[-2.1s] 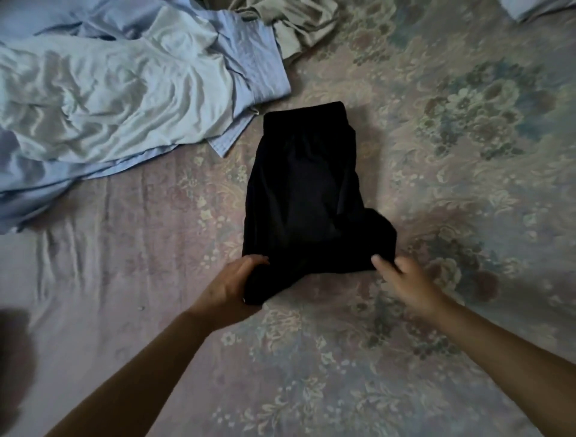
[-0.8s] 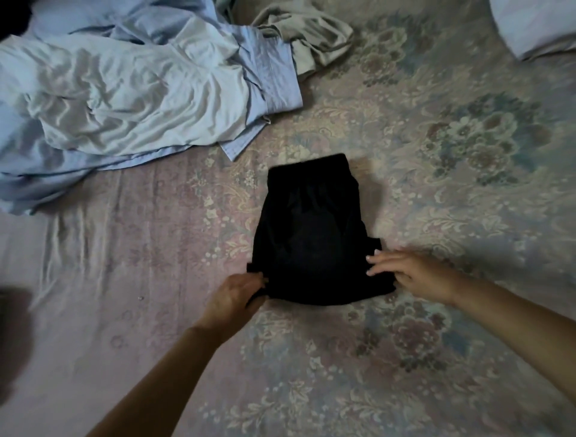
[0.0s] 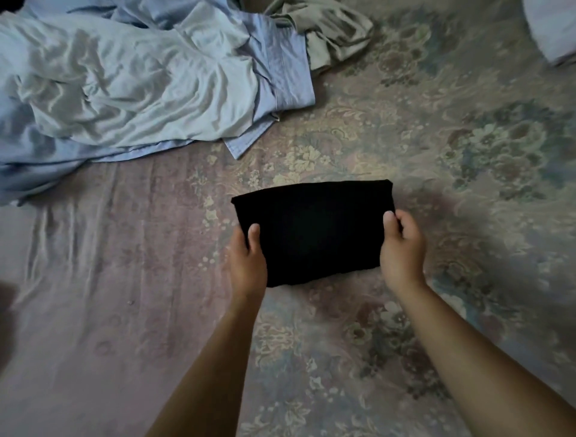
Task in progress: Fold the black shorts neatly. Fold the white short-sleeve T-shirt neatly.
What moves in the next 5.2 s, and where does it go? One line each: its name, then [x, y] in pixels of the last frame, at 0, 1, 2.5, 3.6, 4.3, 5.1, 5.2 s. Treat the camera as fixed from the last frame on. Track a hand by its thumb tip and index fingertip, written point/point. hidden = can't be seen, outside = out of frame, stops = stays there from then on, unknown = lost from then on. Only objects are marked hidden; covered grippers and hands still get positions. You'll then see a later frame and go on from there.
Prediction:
black shorts: [320, 232] [320, 238] outside outside stops
white short-sleeve T-shirt: [133, 83] [133, 83] [133, 83] [133, 83] [133, 83] [135, 184] [150, 198]
left hand: [252, 224]/[262, 222] [319, 234]/[312, 211] outside outside [163, 236]/[148, 205] [128, 258]/[126, 219] [168, 301]/[178, 246]
right hand: [387, 214]/[381, 228] [326, 232]/[331, 200] [10, 394]/[5, 345] outside [177, 124]/[177, 102] [213, 271]/[204, 268] [236, 296]/[228, 289]

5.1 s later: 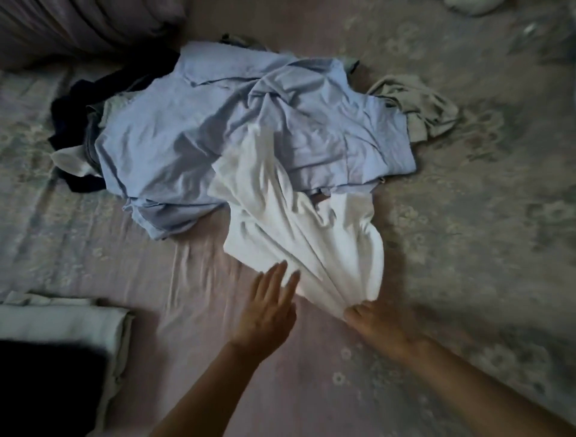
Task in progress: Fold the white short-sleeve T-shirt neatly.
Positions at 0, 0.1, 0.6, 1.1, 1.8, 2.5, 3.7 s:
white short-sleeve T-shirt: [301, 239] [311, 251] [309, 248] [304, 236] hidden hidden hidden
left hand: [290, 300]/[290, 267] [314, 338]/[328, 292] [322, 308]/[322, 270] [416, 238]/[388, 168] unknown
right hand: [354, 315]/[350, 313] [374, 339]/[370, 332] [373, 250]/[377, 256] [399, 218]/[402, 197] unknown

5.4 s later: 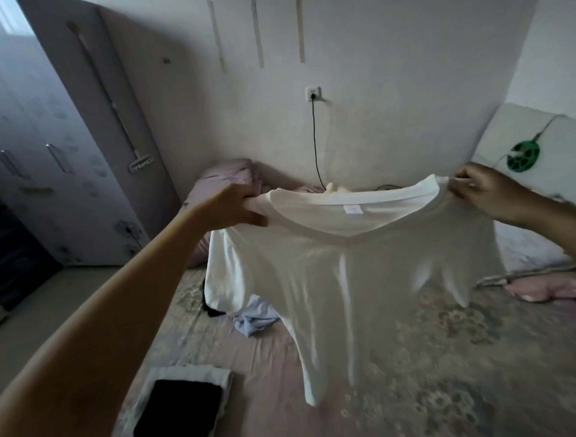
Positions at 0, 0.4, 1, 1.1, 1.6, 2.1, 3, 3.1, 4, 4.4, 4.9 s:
white short-sleeve T-shirt: [351, 293] [364, 353] [388, 368] [388, 356] [377, 342] [374, 357] [375, 354] [376, 352] [378, 371] [378, 368] [370, 369]
left hand: [273, 220]/[249, 209] [284, 266]/[270, 270] [333, 292]/[315, 298] [334, 294]/[325, 295] [329, 284]/[326, 285] [340, 376]/[331, 379] outside/[336, 412] [328, 416]/[323, 411] outside [383, 386]/[379, 369] [402, 355]/[395, 341]
right hand: [448, 178]/[450, 184] [464, 257]/[484, 267] [449, 285]/[456, 289] [424, 283]/[430, 286] [400, 278]/[404, 279] [418, 362]/[428, 365] [445, 423]/[445, 419] [461, 426]/[459, 420] outside [397, 403]/[393, 388] [411, 321]/[415, 316]

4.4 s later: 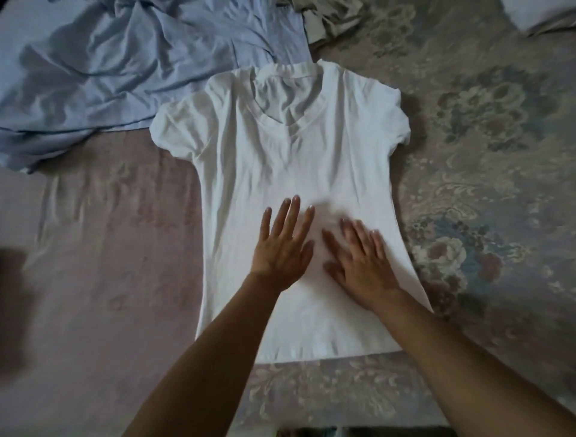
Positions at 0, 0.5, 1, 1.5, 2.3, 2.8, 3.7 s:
white short-sleeve T-shirt: [301, 212] [291, 207] [296, 195] [292, 204] [297, 198] [300, 194] [293, 206]
left hand: [306, 243]/[303, 211] [353, 179]/[344, 154] [352, 179]/[344, 152] [352, 180]/[343, 153] [436, 155]/[440, 142] [430, 145]/[431, 158] [314, 155]/[302, 153]
right hand: [328, 265]/[327, 238] [382, 113]/[392, 102] [420, 94]/[424, 81] [413, 100]/[422, 81] [450, 99]/[453, 102] [439, 111]/[446, 126] [376, 200]/[385, 197]

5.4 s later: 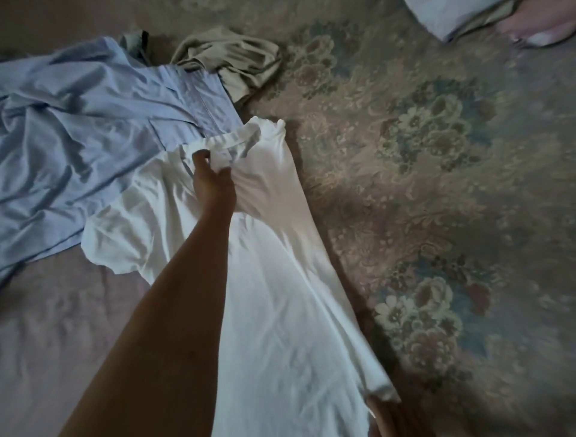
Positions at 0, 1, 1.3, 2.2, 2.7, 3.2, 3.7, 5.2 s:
white short-sleeve T-shirt: hidden [253, 302] [256, 302] [251, 310] [251, 295] [242, 298] [263, 285] [278, 276]

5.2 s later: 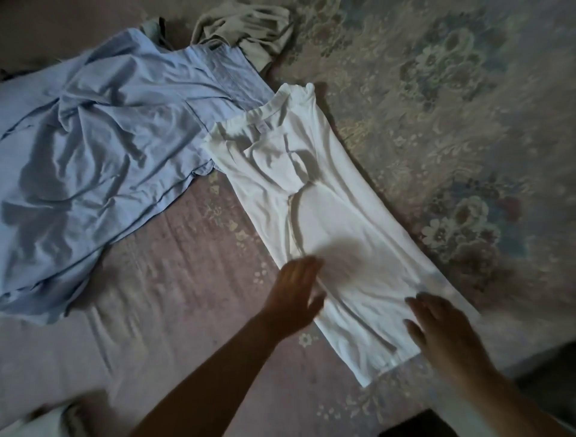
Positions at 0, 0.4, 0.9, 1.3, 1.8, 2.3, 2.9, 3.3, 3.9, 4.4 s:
white short-sleeve T-shirt: [324, 225] [324, 225] [340, 255] [350, 264] [340, 249] [333, 242] [340, 250] [340, 256] stops
left hand: [322, 285]/[316, 254] [368, 395]/[354, 340] outside/[379, 400] [321, 267]/[305, 254] [244, 183]/[236, 162] [220, 182]/[216, 167] [318, 275]/[299, 245] [365, 343]/[344, 310] [389, 412]/[376, 378] [389, 435]/outside
right hand: [400, 313]/[406, 306] [463, 326]/[421, 287] [480, 362]/[446, 332] [366, 240]/[353, 231] [273, 172]/[277, 162] [279, 158]/[280, 150] [303, 170]/[297, 167] [370, 275]/[350, 252] [474, 357]/[437, 328] [484, 363]/[452, 342]

